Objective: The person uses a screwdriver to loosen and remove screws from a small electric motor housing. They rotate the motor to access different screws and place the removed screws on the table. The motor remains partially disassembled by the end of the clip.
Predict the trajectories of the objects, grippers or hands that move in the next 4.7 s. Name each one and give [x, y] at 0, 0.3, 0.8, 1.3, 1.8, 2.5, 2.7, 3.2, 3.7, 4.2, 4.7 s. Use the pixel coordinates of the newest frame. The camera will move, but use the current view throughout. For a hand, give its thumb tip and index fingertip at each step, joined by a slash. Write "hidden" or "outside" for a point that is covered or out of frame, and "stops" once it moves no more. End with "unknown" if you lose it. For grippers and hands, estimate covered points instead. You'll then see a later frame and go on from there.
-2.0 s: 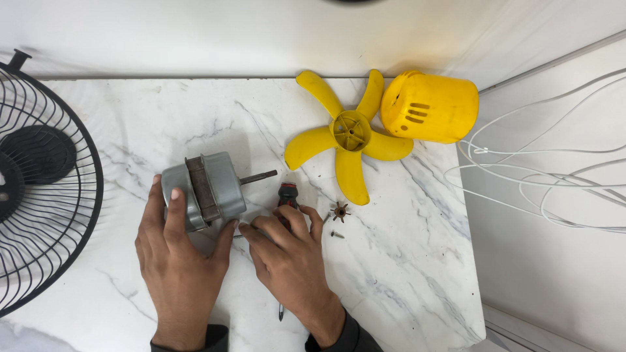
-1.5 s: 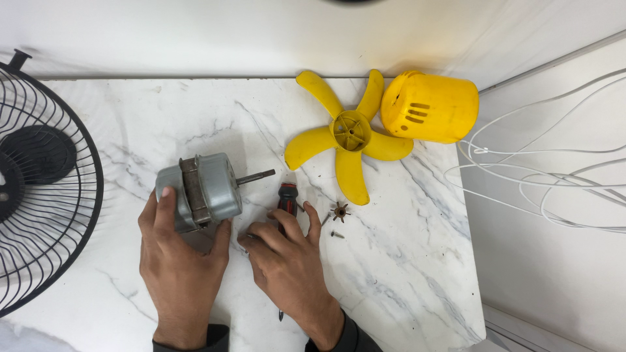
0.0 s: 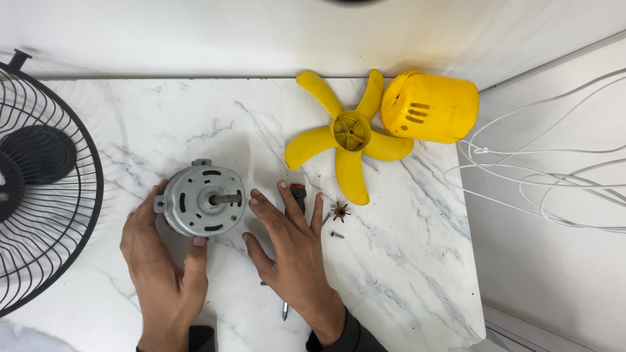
grey metal electric motor: [202, 200] [198, 199] [212, 205] [211, 203] [214, 197] [214, 193] [214, 193] [216, 194] [221, 199] [230, 202] [228, 197]
left hand: [202, 231]/[154, 189] [191, 235]/[149, 188] [209, 240]/[169, 193] [222, 238]/[176, 231] [223, 232]/[188, 233] [209, 232]/[195, 229] [208, 232]/[194, 229] [213, 233]/[197, 230] [223, 239]/[207, 238] [225, 241]/[211, 239] [222, 238]/[198, 233]
right hand: [248, 239]/[253, 204] [248, 238]/[250, 205] [256, 231]/[254, 211] [250, 234]/[253, 221] [238, 244]/[237, 233] [234, 248]/[226, 232] [233, 250]/[223, 232] [229, 254]/[226, 237] [230, 251]/[230, 239] [239, 248]/[237, 242] [237, 248]/[236, 240]

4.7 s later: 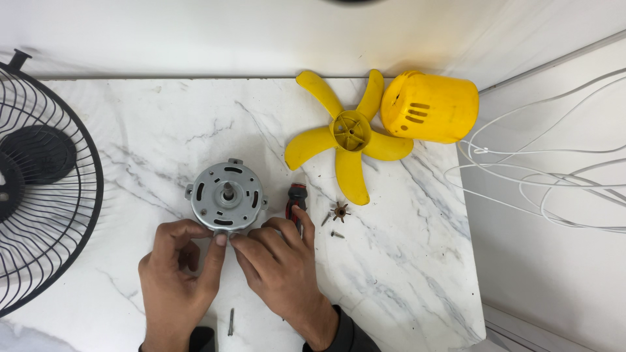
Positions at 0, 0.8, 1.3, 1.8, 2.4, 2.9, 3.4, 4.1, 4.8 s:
left hand: [221, 238]/[197, 233] [236, 243]/[226, 238] [233, 245]/[235, 234] [235, 245]/[234, 237] [229, 246]/[235, 235] [245, 242]/[245, 240] [248, 241]/[255, 226] [248, 243]/[252, 230] [226, 242]/[231, 231]
right hand: [237, 248]/[235, 240] [242, 243]/[247, 247] [246, 240]/[255, 244] [247, 238]/[254, 240] [248, 234]/[257, 242] [253, 233]/[262, 241] [257, 233]/[263, 241] [254, 230]/[263, 241] [237, 256]/[249, 272]

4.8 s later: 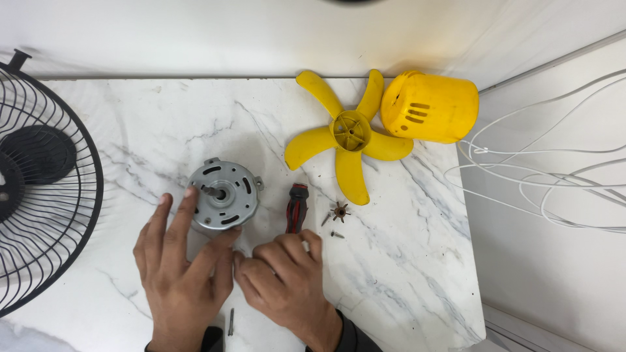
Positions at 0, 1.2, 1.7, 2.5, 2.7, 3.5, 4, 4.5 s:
long metal screw: [231, 322] [231, 322] [232, 312] [235, 300] [222, 297] [228, 257] [235, 231] hidden
left hand: [227, 242]/[233, 231] [207, 232]/[195, 225] [216, 233]/[190, 225] [209, 232]/[189, 225] [209, 232]/[188, 225] [211, 231]/[181, 224] [194, 227]/[167, 227] [185, 225]/[167, 217]
right hand: [238, 256]/[250, 271] [219, 326]/[226, 302] outside/[233, 316] [248, 321]/[248, 308] [237, 315]/[239, 307] [232, 267]/[242, 262] [263, 235]/[273, 216] [279, 230]/[276, 210]

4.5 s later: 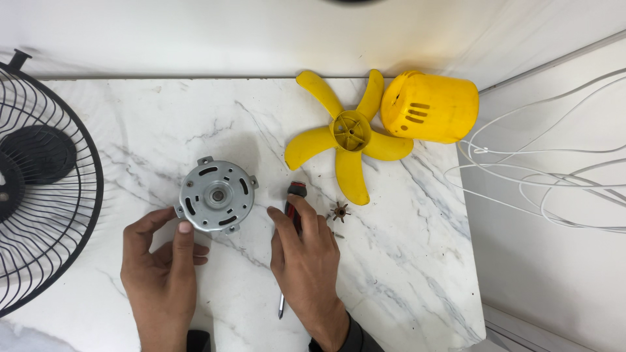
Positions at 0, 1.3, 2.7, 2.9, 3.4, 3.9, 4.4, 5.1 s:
grey metal electric motor: [217, 197] [203, 202] [187, 207] [186, 210] [187, 212] [190, 216] [197, 208] [205, 201]
red and black screwdriver: [293, 215] [312, 227] [307, 210] [308, 208] [310, 211] [299, 225] [305, 226] [314, 217]
left hand: [185, 224]/[167, 216] [236, 225]/[157, 192] [218, 235]/[175, 213] [227, 238]/[176, 220] [224, 237]/[159, 214] [195, 234]/[148, 223] [208, 234]/[176, 230] [227, 235]/[190, 228]
right hand: [280, 229]/[276, 210] [326, 217]/[304, 183] [348, 209]/[319, 183] [351, 204]/[319, 184] [351, 209]/[321, 188] [325, 232]/[310, 200] [313, 235]/[317, 200] [331, 217]/[332, 185]

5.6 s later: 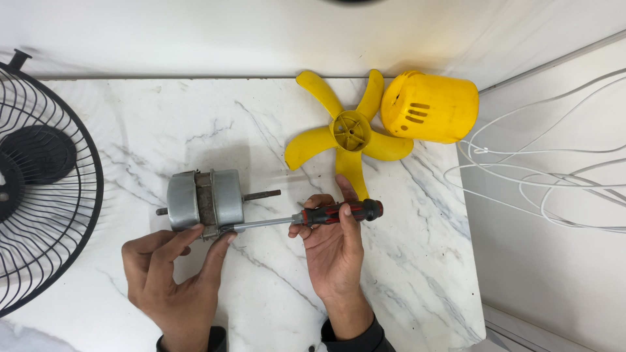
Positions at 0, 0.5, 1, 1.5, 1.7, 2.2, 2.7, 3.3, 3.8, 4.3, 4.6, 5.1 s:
red and black screwdriver: [314, 216] [313, 216] [315, 214] [316, 211] [317, 214] [315, 211] [317, 210] [318, 205] [319, 204] [319, 209] [319, 212] [320, 207]
left hand: [232, 240]/[195, 226] [192, 240]/[188, 230] [202, 239]/[190, 231] [200, 238]/[188, 231] [201, 238]/[189, 231] [196, 235]/[185, 228] [200, 234]/[189, 228] [200, 237]/[190, 231] [198, 236]/[192, 233] stops
right hand: [349, 206]/[338, 177] [344, 207]/[343, 175] [349, 204]/[342, 176] [360, 205]/[339, 178] [374, 209]/[343, 181] [361, 211]/[353, 171] [366, 213]/[351, 193] [371, 211]/[345, 192] [365, 214]/[353, 188] [366, 216]/[352, 192] stops

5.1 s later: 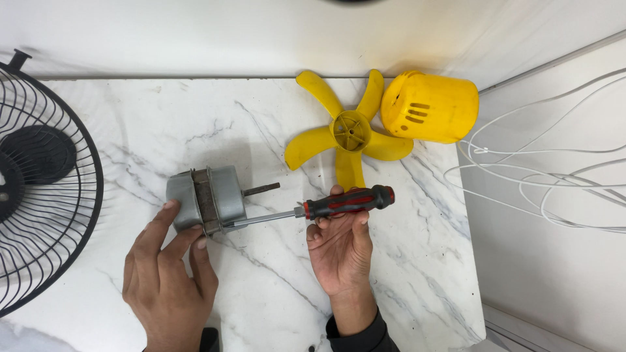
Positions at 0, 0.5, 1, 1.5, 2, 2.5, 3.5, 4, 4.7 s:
right hand: [365, 218]/[351, 196] [362, 217]/[353, 189] [350, 208]/[351, 176] [361, 211]/[349, 189] [361, 218]/[352, 191] [358, 212]/[353, 187] [372, 206]/[352, 183] [372, 210]/[344, 189] [369, 206]/[349, 189]

